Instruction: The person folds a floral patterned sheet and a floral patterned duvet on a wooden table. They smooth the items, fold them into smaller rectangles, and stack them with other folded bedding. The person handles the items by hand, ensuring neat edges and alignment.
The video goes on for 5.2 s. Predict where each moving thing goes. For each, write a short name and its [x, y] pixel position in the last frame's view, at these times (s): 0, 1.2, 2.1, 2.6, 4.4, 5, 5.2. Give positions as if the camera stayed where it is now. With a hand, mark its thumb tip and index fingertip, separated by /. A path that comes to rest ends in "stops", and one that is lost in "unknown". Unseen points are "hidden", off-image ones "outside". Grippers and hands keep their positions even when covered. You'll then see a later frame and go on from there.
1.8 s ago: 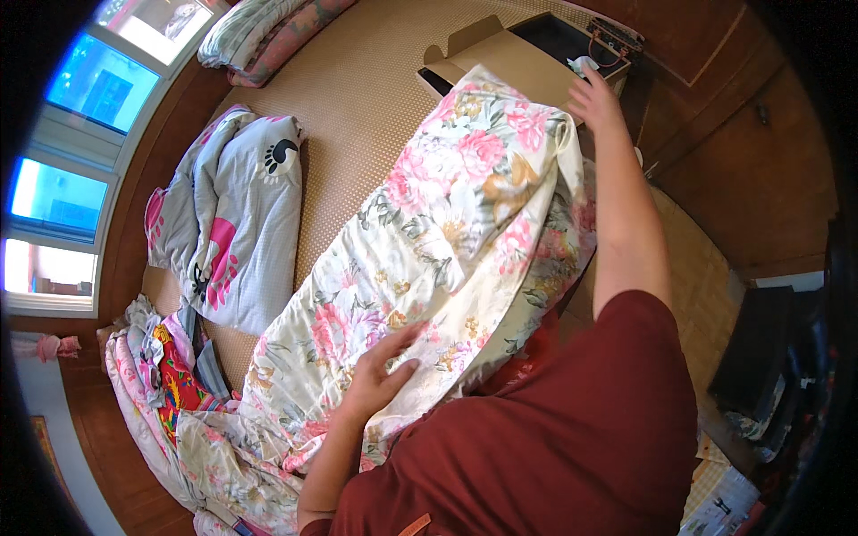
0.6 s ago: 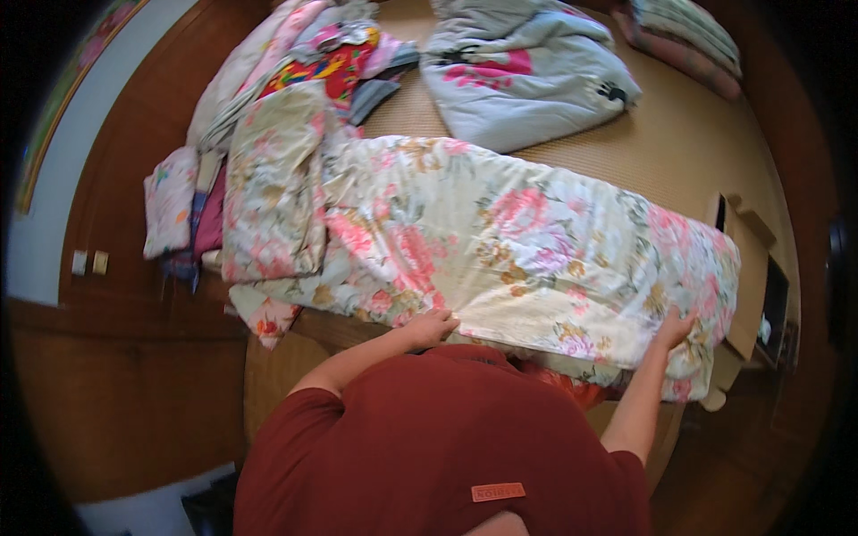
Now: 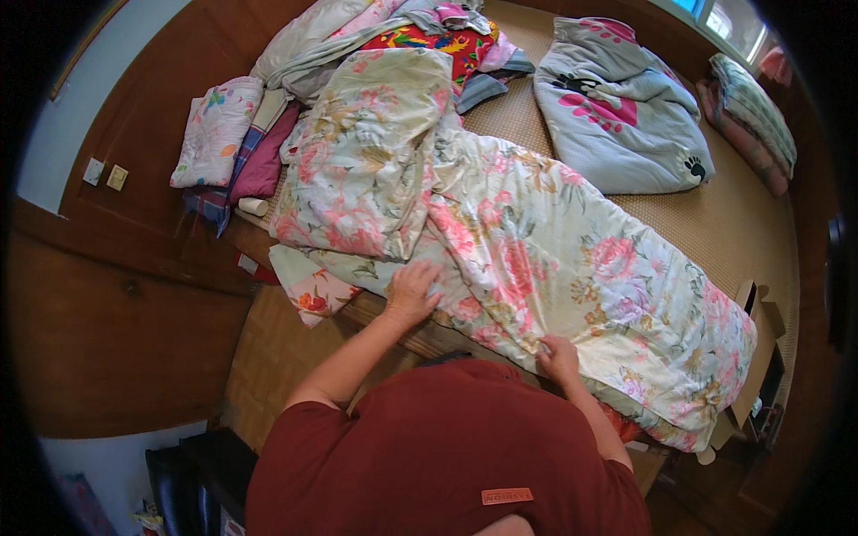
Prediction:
cream floral duvet: [503, 234] [401, 197] [342, 170] [380, 186] [361, 185] [324, 164] [320, 168]
left hand: [440, 297]/[440, 268] [173, 161]/[182, 157] [285, 110]/[304, 117] [211, 153]/[224, 157] [271, 192]/[275, 191] [217, 139]/[220, 134] [207, 157]/[209, 152]
right hand: [542, 354]/[542, 340] [447, 236]/[457, 229] [296, 187]/[309, 174] [378, 225]/[393, 203] [394, 296]/[402, 280] [391, 292]/[404, 283] [388, 293]/[401, 283]

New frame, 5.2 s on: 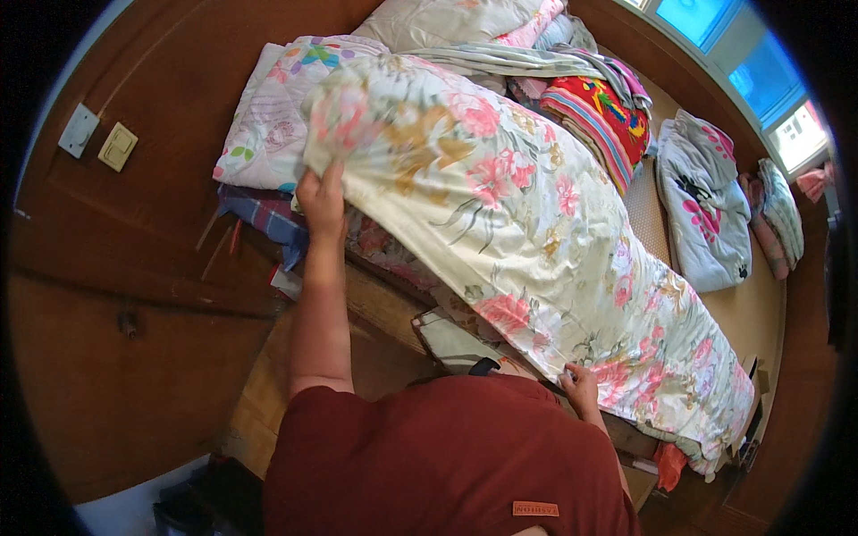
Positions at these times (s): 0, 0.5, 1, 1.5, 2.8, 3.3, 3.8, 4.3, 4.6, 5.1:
cream floral duvet: [563, 255] [554, 263] [555, 259] [553, 258] [580, 262] [582, 269] [541, 222] [502, 217] [512, 211] [509, 217]
left hand: [337, 160]/[339, 149] [335, 190]/[342, 190] [307, 202]/[292, 188] [335, 207]/[325, 217] [488, 253]/[481, 230] [456, 175]/[436, 152] [378, 93]/[389, 95] [322, 98]/[328, 100] [408, 113]/[392, 91] [317, 72]/[322, 74]
right hand: [563, 378]/[569, 367] [562, 378]/[568, 366] [560, 374]/[565, 362] [550, 320]/[560, 287] [547, 241]/[550, 222] [509, 262]/[508, 251] [439, 253]/[440, 230] [424, 271]/[429, 253] [440, 289]/[447, 277] [455, 274]/[463, 262]

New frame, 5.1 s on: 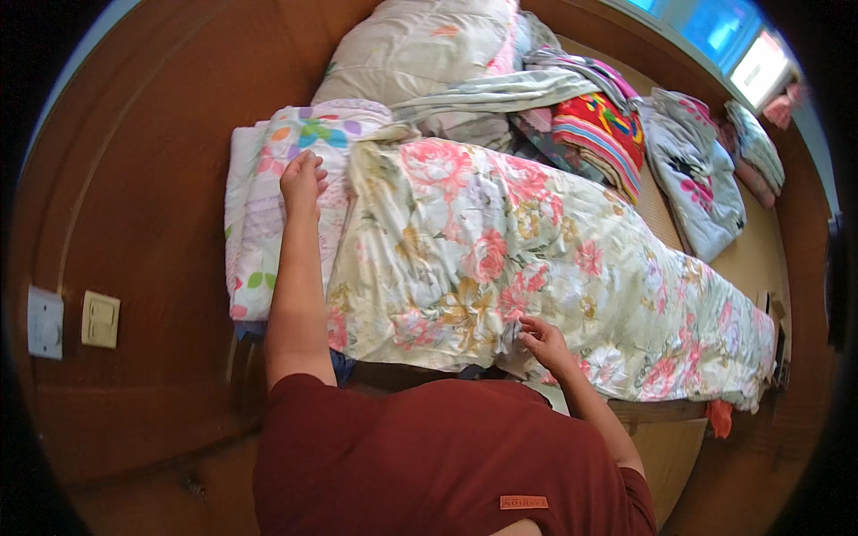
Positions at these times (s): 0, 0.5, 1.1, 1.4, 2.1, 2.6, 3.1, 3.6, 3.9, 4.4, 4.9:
cream floral duvet: [556, 268] [538, 262] [526, 274] [543, 269] [559, 273] [617, 295] [559, 274] [597, 298] [624, 308] [655, 320] [697, 330]
left hand: [315, 153]/[318, 153] [357, 319]/[328, 307] [375, 304]/[356, 276] [339, 313]/[334, 307] [326, 314]/[316, 308] [568, 353]/[579, 327] [329, 306]/[322, 301] [496, 271]/[491, 247] [486, 296]/[483, 266] [559, 331]/[576, 292] [626, 356]/[652, 325]
right hand: [521, 338]/[521, 321] [474, 328]/[471, 299] [462, 306]/[461, 259] [488, 335]/[489, 300] [510, 335]/[509, 300] [529, 283]/[513, 267] [510, 324]/[513, 292] [478, 316]/[491, 250] [541, 269]/[539, 247] [607, 383]/[604, 376] [701, 401]/[712, 390]

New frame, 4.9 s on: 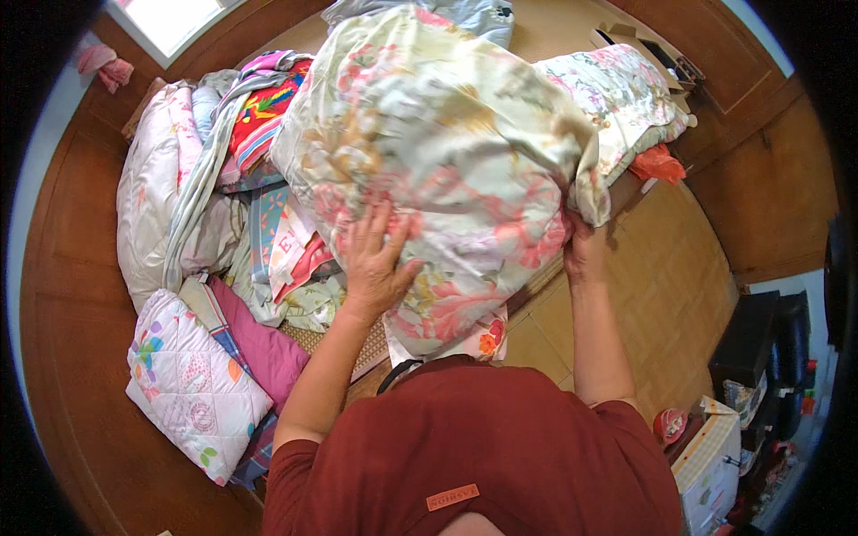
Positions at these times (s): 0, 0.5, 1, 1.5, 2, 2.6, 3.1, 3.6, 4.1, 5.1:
cream floral duvet: [469, 161] [502, 172] [495, 157] [485, 168] [498, 163] [494, 154] [512, 150] [521, 159] [514, 157] [573, 127]
left hand: [423, 264]/[409, 218] [437, 268]/[434, 238] [430, 245]/[423, 209] [439, 246]/[433, 219] [422, 283]/[404, 252] [481, 316]/[459, 291] [442, 313]/[427, 297] [415, 310]/[402, 301] [382, 319]/[370, 315] [530, 255]/[511, 232]
right hand: [569, 203]/[576, 178] [543, 227]/[533, 226] [545, 199]/[542, 195] [538, 169]/[552, 150] [546, 150]/[555, 145] [448, 104]/[448, 100] [514, 138]/[512, 121] [551, 168]/[547, 156] [512, 243]/[504, 221] [656, 117]/[659, 122]

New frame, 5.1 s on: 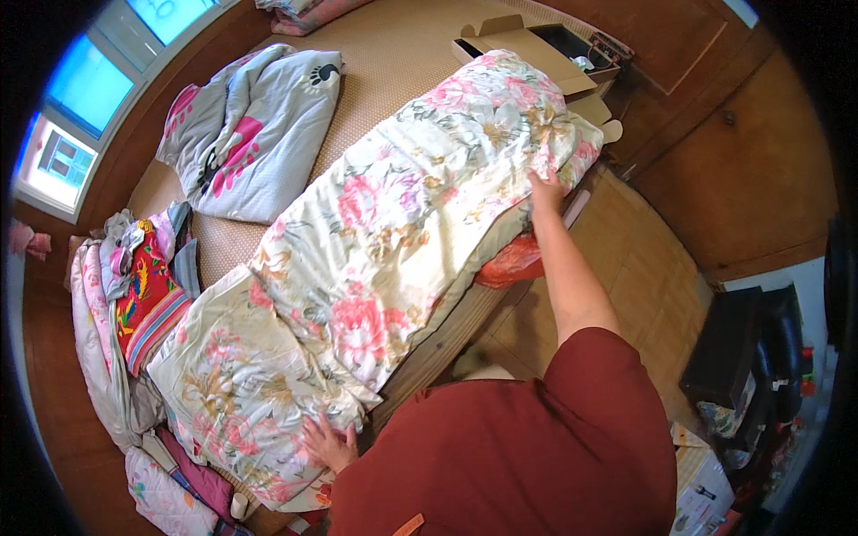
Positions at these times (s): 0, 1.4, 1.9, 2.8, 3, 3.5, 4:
cream floral duvet: [369, 268] [414, 209] [397, 232] [324, 305] [316, 313] [309, 321] [311, 330]
left hand: [347, 427]/[319, 414] [363, 409]/[350, 403] [385, 418]/[371, 408] [357, 387]/[346, 382] [363, 385]/[338, 375] [363, 422]/[328, 407] [304, 434]/[295, 424]
right hand: [528, 170]/[541, 170] [584, 153]/[586, 154] [574, 153]/[572, 157] [439, 277]/[422, 278] [432, 277]/[412, 280] [423, 303]/[386, 276] [410, 239]/[401, 235]

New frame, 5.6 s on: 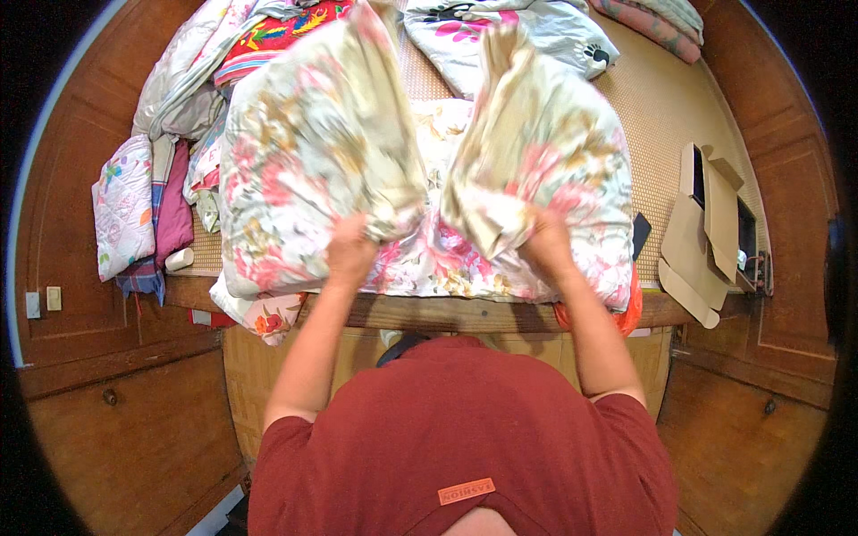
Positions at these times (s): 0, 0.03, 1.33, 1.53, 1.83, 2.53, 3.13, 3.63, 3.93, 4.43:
cream floral duvet: [429, 194] [427, 194] [438, 189] [435, 189] [425, 184] [420, 189] [428, 168] [427, 190] [441, 185] [449, 188]
left hand: [374, 231]/[375, 221] [377, 241]/[379, 232] [437, 282]/[439, 265] [455, 299]/[462, 283] [445, 302]/[458, 288] [449, 294]/[460, 285] [418, 247]/[415, 213] [434, 292]/[444, 263] [436, 282]/[441, 264] [444, 281]/[454, 258]
right hand: [510, 224]/[507, 210] [508, 238]/[506, 224] [477, 223]/[469, 208] [521, 139]/[523, 129] [388, 208]/[389, 199] [429, 60]/[433, 62] [449, 65]/[450, 60] [485, 123]/[490, 105] [432, 224]/[429, 203] [622, 248]/[634, 238]

